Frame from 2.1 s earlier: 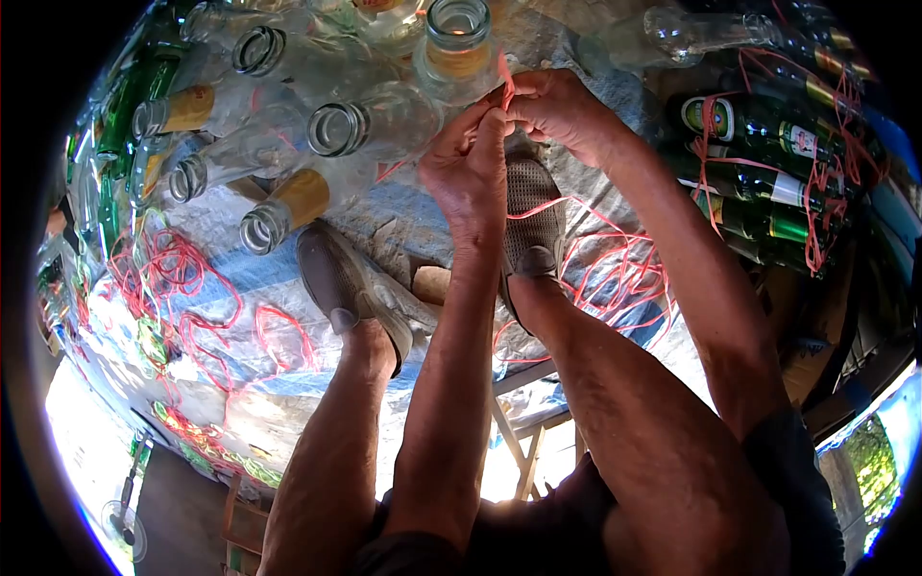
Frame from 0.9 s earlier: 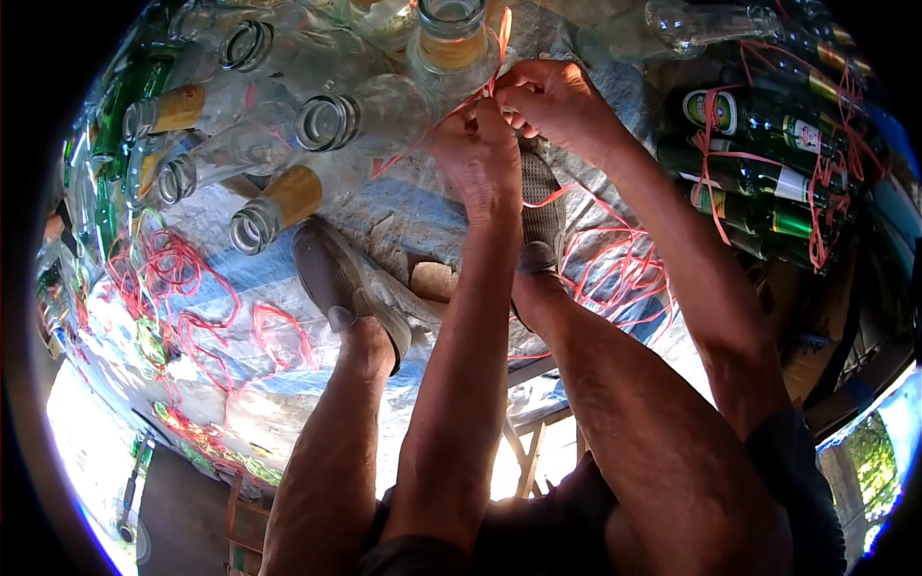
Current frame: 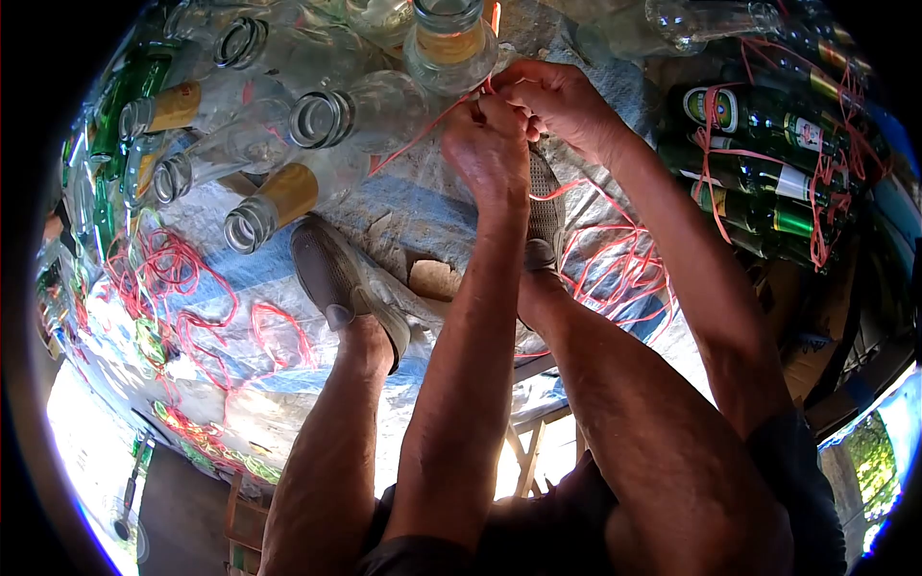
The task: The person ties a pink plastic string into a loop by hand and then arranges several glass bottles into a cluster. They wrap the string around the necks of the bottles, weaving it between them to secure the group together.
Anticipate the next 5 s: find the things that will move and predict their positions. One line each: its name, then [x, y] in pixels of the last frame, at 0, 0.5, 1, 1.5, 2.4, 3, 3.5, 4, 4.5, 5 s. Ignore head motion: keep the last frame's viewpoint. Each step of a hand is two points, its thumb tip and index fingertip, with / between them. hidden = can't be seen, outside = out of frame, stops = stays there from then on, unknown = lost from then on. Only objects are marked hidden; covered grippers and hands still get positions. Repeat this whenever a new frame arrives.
right hand: [506, 95]/[492, 96] [503, 99]/[488, 99] [505, 95]/[493, 98] [501, 92]/[500, 101] [503, 101]/[502, 113] [504, 101]/[502, 112] [501, 96]/[504, 110] [507, 101]/[500, 119] [502, 97]/[500, 112] [488, 77]/[488, 86]

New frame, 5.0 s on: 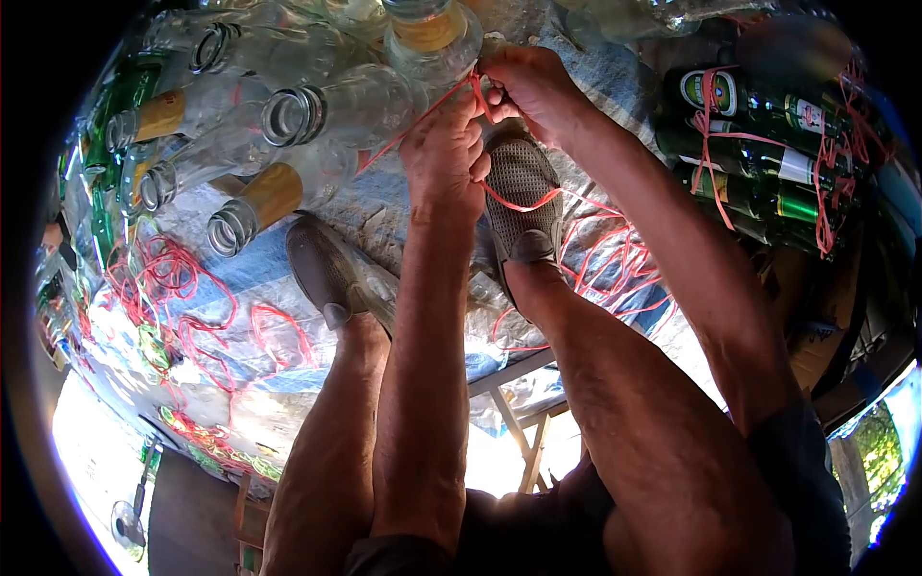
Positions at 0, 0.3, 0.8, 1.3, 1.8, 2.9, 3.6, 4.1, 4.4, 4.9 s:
pink plastic string: [475, 84] [473, 82] [469, 78] [469, 78] [469, 80] [504, 132] [483, 172] [470, 227] stops
clear glass bottle: [340, 108] [340, 108] [340, 108] [340, 108] [340, 108] [340, 108] [340, 108] [340, 108] [336, 118] [302, 149]
left hand: [471, 93]/[475, 104] [468, 96]/[470, 107] [460, 91]/[470, 105] [463, 92]/[471, 104] [459, 88]/[466, 100] [509, 135]/[524, 139] [408, 324]/[407, 277] [436, 280]/[438, 250] [432, 275]/[436, 252] [403, 264]/[400, 221]
right hand: [477, 66]/[477, 75] [476, 58]/[472, 64] [483, 63]/[480, 74] [479, 75]/[486, 93] [478, 64]/[477, 72] [516, 99]/[507, 119] [531, 157]/[518, 123] [312, 159]/[243, 106] [310, 154]/[277, 107] [287, 182]/[273, 124]

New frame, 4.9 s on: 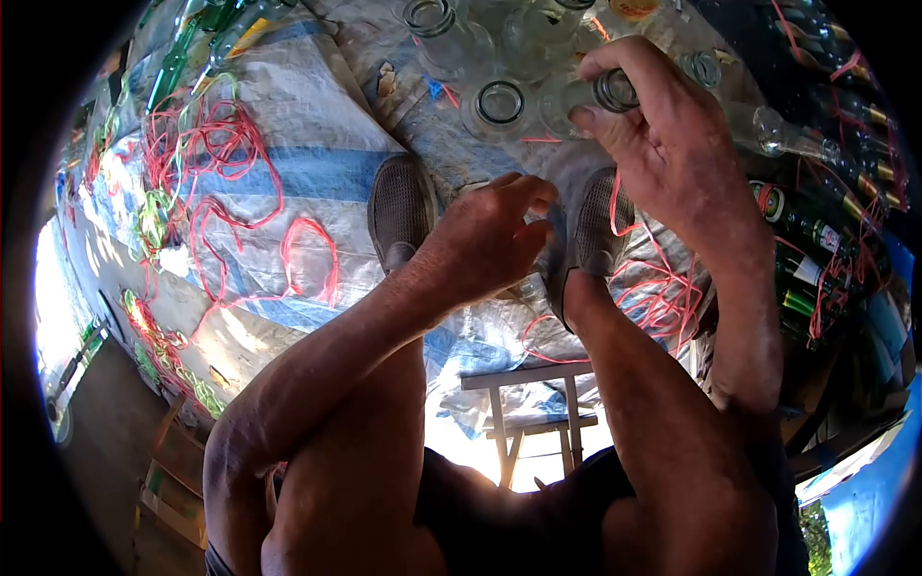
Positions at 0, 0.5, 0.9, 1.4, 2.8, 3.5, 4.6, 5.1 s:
clear glass bottle with dark rim: [555, 20] [555, 20] [555, 20] [555, 20] [555, 20] [555, 20] [537, 10] outside
clear glass bottle: [588, 101] [594, 108] [602, 116] [615, 135] stops
left hand: [541, 227]/[549, 193] [548, 207]/[558, 125] [569, 183]/[558, 93] [605, 162]/[589, 82] [596, 185]/[595, 106] [595, 183]/[599, 103] [599, 176]/[590, 101] [598, 176]/[592, 105]
right hand: [573, 112]/[590, 71] [590, 121]/[598, 78] [591, 139]/[597, 72] [650, 162]/[638, 89] outside outside [553, 3]/outside outside

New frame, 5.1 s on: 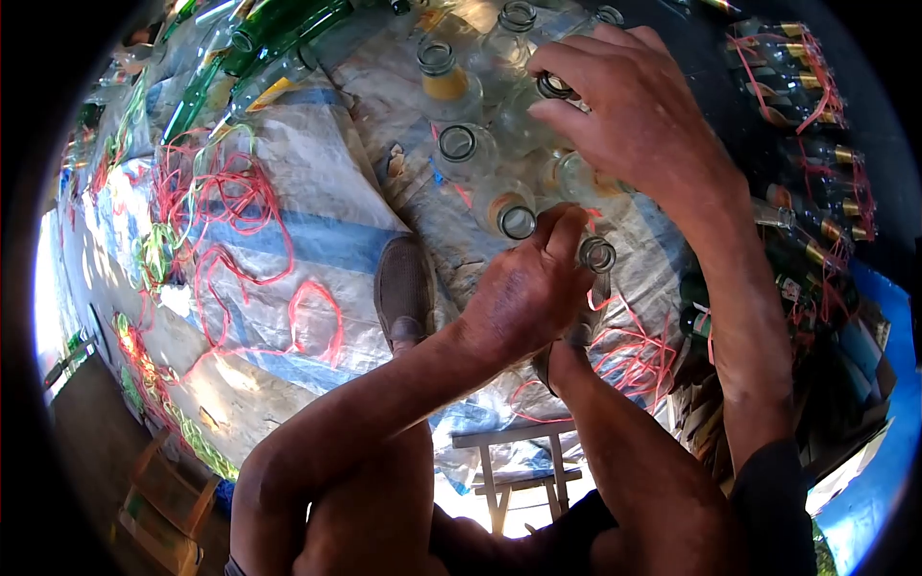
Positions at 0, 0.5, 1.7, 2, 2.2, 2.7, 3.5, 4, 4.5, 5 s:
clear unlabelled glass bottle: [766, 213] [766, 213] [766, 213] [744, 212] [740, 213] [816, 237] [651, 179] [622, 176] [587, 161] [564, 162]
right hand: [547, 101]/[542, 66] [548, 98]/[539, 61] [801, 232]/[824, 230] [756, 203]/[764, 207] [759, 206]/[763, 209] unknown

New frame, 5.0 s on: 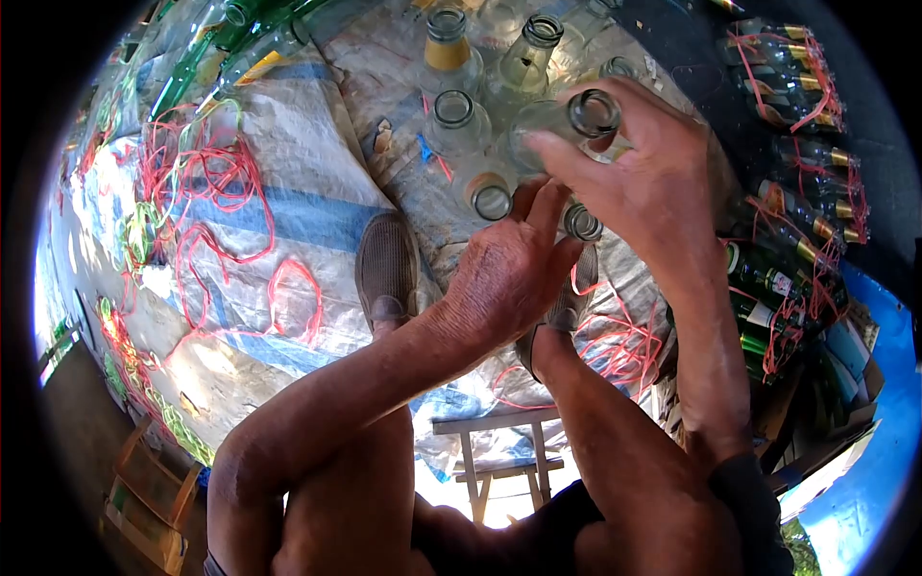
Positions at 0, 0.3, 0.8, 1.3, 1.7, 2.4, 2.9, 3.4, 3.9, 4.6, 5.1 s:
pink plastic string: [576, 284] [576, 284] [576, 284] [576, 284] [576, 284] [604, 203] [611, 196] [613, 193] [627, 196] [645, 206] [645, 214]
left hand: [572, 248]/[558, 193] [569, 247]/[555, 184] [568, 249]/[558, 185] [563, 247]/[556, 182] [558, 258]/[552, 182] [548, 270]/[547, 187] [503, 273]/[508, 247] [466, 249]/[456, 236] [562, 298]/[577, 273] [617, 264]/[643, 247] [615, 302]/[641, 264]
right hand: [543, 140]/[579, 122] [537, 143]/[561, 114] [532, 146]/[561, 104] [540, 147]/[571, 115] [711, 166]/[707, 146] [606, 220]/[607, 215] [619, 215]/[628, 188] [621, 209]/[637, 173] [641, 211]/[643, 184] [659, 226]/[661, 215] [671, 235]/[682, 242]

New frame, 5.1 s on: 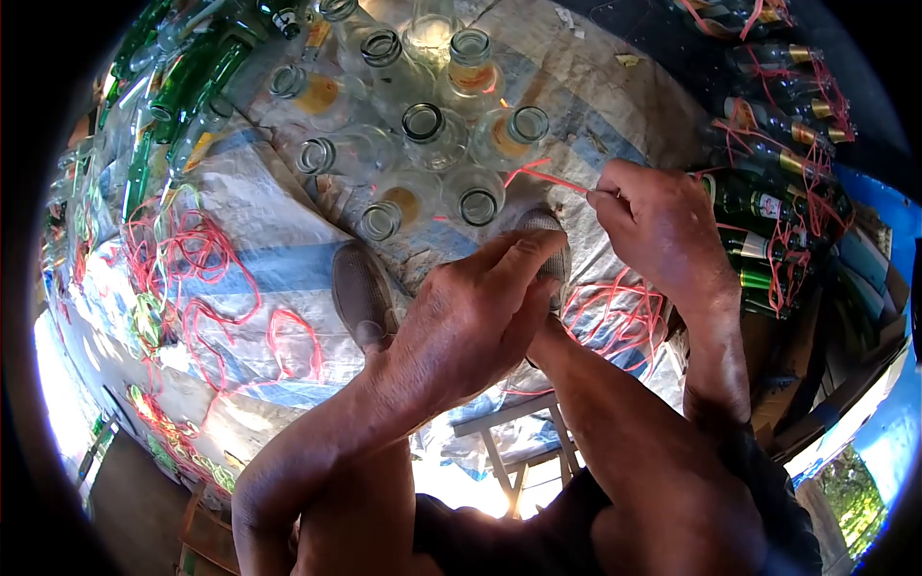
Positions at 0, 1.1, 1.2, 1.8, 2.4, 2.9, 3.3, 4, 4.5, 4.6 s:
pink plastic string: [555, 179] [564, 183] [565, 191] [611, 228] [581, 205] [528, 174] [514, 183] [484, 204] [482, 145] [487, 143]
left hand: [540, 285]/[557, 237] [555, 281]/[545, 181] [563, 290]/[549, 191] [580, 234]/[512, 172] [565, 180]/[479, 119] [559, 158]/[487, 115] [585, 167]/[506, 117] [547, 151]/[487, 116] [538, 147]/[504, 114] [537, 148]/[506, 115]
right hand: [605, 189]/[619, 193] [596, 188]/[614, 191] [597, 187]/[616, 189] [613, 190]/[627, 192] [606, 170]/[618, 174] [581, 147]/[593, 151] [547, 152]/[571, 149] [506, 116]/[525, 108] [513, 96]/[538, 103] [514, 92]/[539, 103]

